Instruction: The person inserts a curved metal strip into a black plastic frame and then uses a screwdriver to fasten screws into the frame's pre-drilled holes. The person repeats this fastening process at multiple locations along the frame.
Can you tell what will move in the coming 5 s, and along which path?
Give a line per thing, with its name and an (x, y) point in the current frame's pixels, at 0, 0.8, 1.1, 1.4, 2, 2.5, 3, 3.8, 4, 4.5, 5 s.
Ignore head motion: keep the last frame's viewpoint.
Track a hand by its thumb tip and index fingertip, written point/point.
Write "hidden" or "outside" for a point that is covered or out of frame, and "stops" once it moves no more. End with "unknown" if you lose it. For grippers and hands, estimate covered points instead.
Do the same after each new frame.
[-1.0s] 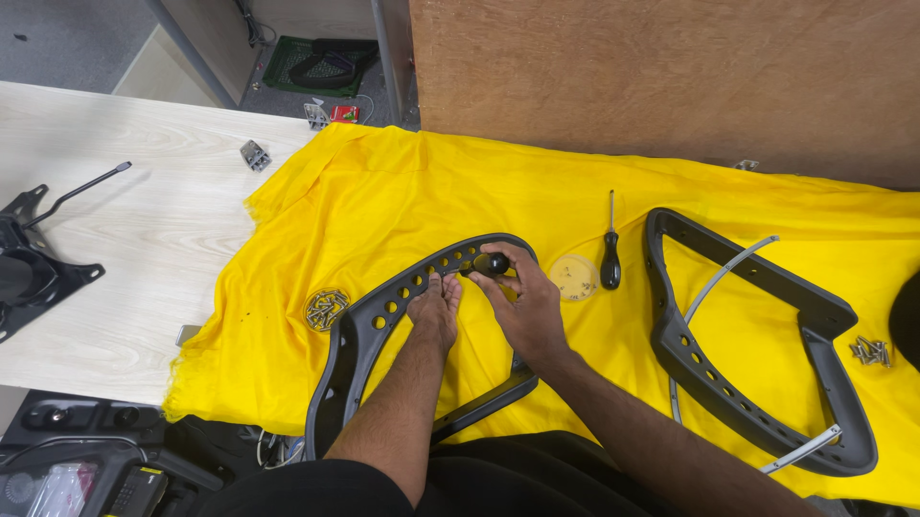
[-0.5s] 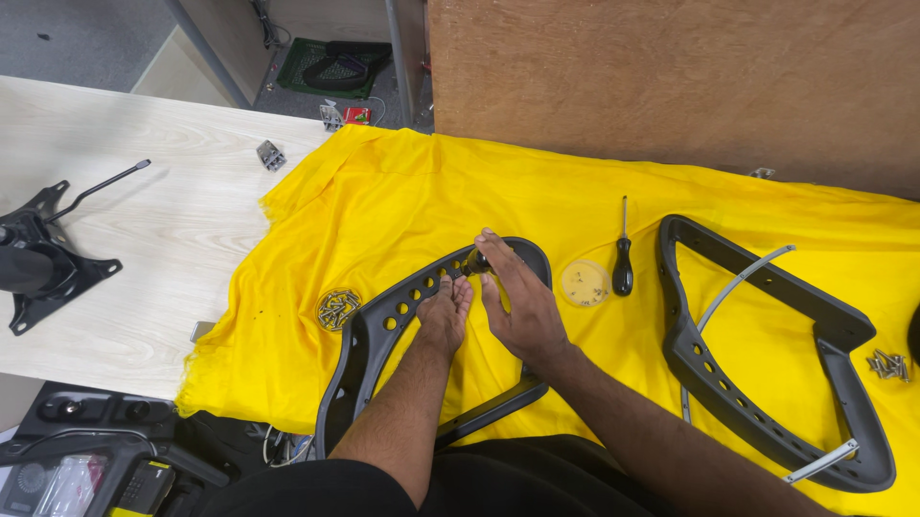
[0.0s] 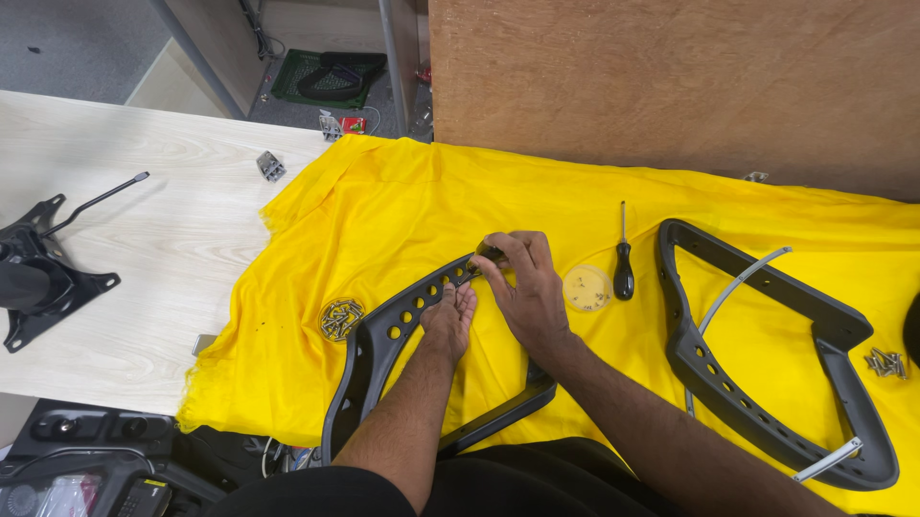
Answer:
black-handled screwdriver: (484, 256) (468, 253) (475, 253) (467, 253) (464, 261) (473, 264) (476, 258) (472, 261) stops
right hand: (478, 264)/(490, 239) (470, 263)/(479, 233) (466, 255)/(478, 236) (472, 268)/(473, 245) (464, 282)/(471, 255) (472, 281)/(481, 257) (460, 264)/(477, 245) (475, 279)/(481, 247) (460, 280)/(478, 253) stops

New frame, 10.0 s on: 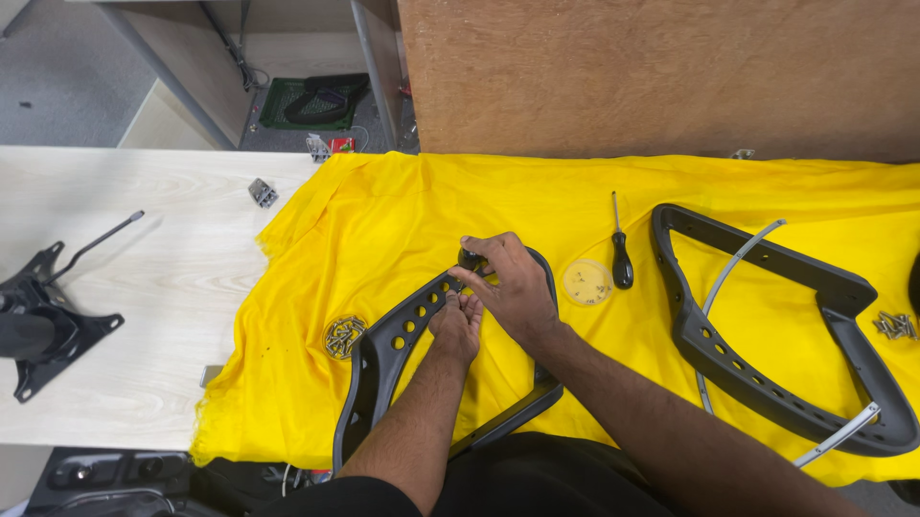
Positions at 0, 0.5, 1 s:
black-handled screwdriver: (469, 260) (459, 268) (453, 274)
right hand: (457, 279)/(469, 246) (465, 289)/(458, 250) (449, 290)/(444, 263)

